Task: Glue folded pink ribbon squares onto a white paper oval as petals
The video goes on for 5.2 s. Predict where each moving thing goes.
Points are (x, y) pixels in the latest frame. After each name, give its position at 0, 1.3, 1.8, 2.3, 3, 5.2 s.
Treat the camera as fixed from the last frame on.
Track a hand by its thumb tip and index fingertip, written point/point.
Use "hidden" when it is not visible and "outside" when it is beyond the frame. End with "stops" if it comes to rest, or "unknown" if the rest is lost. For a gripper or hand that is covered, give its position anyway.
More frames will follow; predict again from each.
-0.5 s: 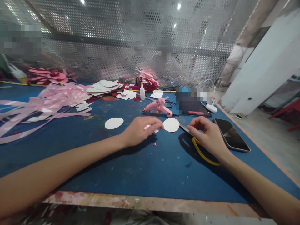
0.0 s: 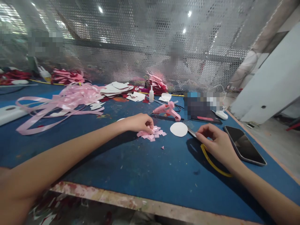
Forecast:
pink hot glue gun: (167, 109) (197, 109) (193, 124) (192, 125) (191, 126) hidden
left hand: (152, 133)/(152, 131) (151, 132)/(154, 130) (152, 130)/(153, 129) (153, 129)/(151, 124) (152, 129)/(153, 126) (150, 123)/(150, 119)
right hand: (196, 134)/(199, 135) (183, 117)/(186, 120) (183, 128)/(184, 125) unknown

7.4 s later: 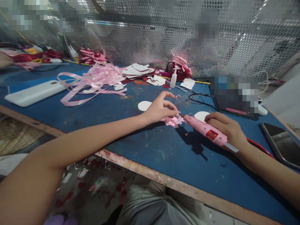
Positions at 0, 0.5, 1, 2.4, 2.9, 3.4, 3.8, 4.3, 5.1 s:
pink hot glue gun: (205, 130) (205, 130) (208, 107) stops
small pink ribbon square: (179, 112) (178, 112) (179, 113) (190, 131) (192, 131) (191, 133) (191, 135) (189, 140) (190, 135)
left hand: (178, 114)/(174, 100) (178, 114)/(173, 100) (179, 114)/(174, 100) (191, 132)/(189, 114) (191, 133)/(192, 115) (190, 134)/(195, 119) (188, 137)/(197, 123) (185, 139)/(198, 129) (187, 135)/(194, 130)
right hand: (207, 127)/(205, 130) (207, 127)/(206, 131) (206, 114)/(211, 110) (195, 134)/(192, 135) (196, 134)/(193, 135) (194, 137)/(194, 139) (193, 140)/(195, 142) (192, 142)/(193, 146) (192, 137)/(194, 138)

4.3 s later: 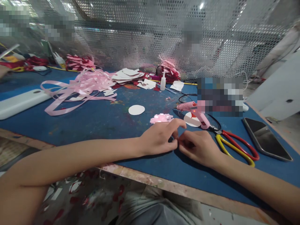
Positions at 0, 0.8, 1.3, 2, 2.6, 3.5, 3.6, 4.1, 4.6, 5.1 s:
small pink ribbon square: (178, 141) (179, 136) (188, 123) (187, 122) (188, 122) (185, 124) (181, 130) (179, 130) (181, 130) (185, 137)
left hand: (174, 140)/(185, 130) (176, 136)/(182, 131) (174, 130)/(181, 123) (175, 129)/(178, 130) (178, 127)/(184, 126) (178, 122)/(180, 119) (178, 121)/(179, 117) (179, 125)/(180, 117) (181, 128)/(182, 117) (164, 111)/(168, 112)
right hand: (181, 143)/(183, 146) (181, 137)/(184, 139) (188, 123)/(192, 129) (187, 122)/(191, 129) (187, 122)/(190, 128) (184, 125)/(188, 131) (181, 130)/(185, 132) (180, 133)/(181, 134) (183, 132)/(183, 135) (185, 136)/(191, 139)

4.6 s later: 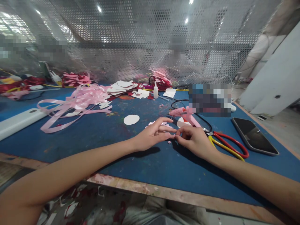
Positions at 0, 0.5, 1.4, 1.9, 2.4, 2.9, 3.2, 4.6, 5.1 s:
pink hot glue gun: (185, 113) (185, 113) (185, 113) (185, 113) (184, 114) (193, 118) (192, 118) (201, 111) (201, 111)
small pink ribbon square: (174, 136) (178, 142) (185, 155) stops
left hand: (171, 135)/(173, 124) (157, 120)/(161, 120) (160, 124)/(160, 125) (158, 117)/(157, 119) (157, 115)/(157, 115) (156, 114)/(155, 112) (155, 114)/(152, 110) stops
right hand: (176, 137)/(177, 140) (178, 141)/(184, 144) (176, 136)/(178, 139) (192, 119)/(198, 113) (186, 121)/(186, 116) (188, 122)/(192, 122) (186, 123)/(191, 124) (190, 119)/(192, 117) (189, 120)/(191, 118)

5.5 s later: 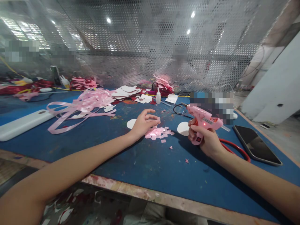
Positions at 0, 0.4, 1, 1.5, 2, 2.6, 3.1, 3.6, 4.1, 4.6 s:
pink hot glue gun: (203, 118) (203, 118) (203, 118) (202, 119) (201, 119) (183, 136) (181, 136) (181, 136) (181, 136) (188, 124)
small pink ribbon square: (158, 119) (158, 119) (158, 120) (159, 122) (160, 122) (161, 124) stops
left hand: (160, 121)/(155, 113) (159, 121)/(154, 114) (160, 121)/(158, 118) (161, 121)/(160, 122) (161, 123)/(159, 123) (162, 125)/(161, 124) stops
right hand: (192, 126)/(193, 125) (192, 126)/(193, 125) (191, 127)/(192, 125) (191, 127)/(192, 125) (190, 127)/(190, 127) (180, 139)/(179, 139) (179, 140)/(182, 141) (179, 140)/(183, 142) (180, 139)/(184, 142) (184, 130)/(181, 124)

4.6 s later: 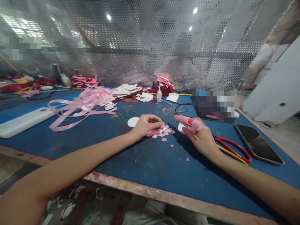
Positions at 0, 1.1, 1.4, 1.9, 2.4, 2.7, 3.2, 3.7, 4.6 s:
small pink ribbon square: (163, 124) (172, 140) (173, 141) (174, 138) (173, 140) (172, 144) (173, 146) (173, 145) (172, 141)
left hand: (164, 125)/(163, 124) (174, 141)/(171, 140) (175, 142)/(172, 140) (171, 141)/(173, 132) (171, 141)/(175, 134) (170, 144)/(174, 133) (169, 146)/(176, 142) (174, 148)/(177, 149) (170, 141)/(173, 138)
right hand: (185, 128)/(182, 122) (176, 142)/(174, 142) (177, 141)/(174, 144) (179, 141)/(175, 143) (178, 142)/(175, 145) (177, 145)/(175, 146) (177, 147)/(178, 152) (176, 151)/(181, 159) (177, 142)/(176, 140)

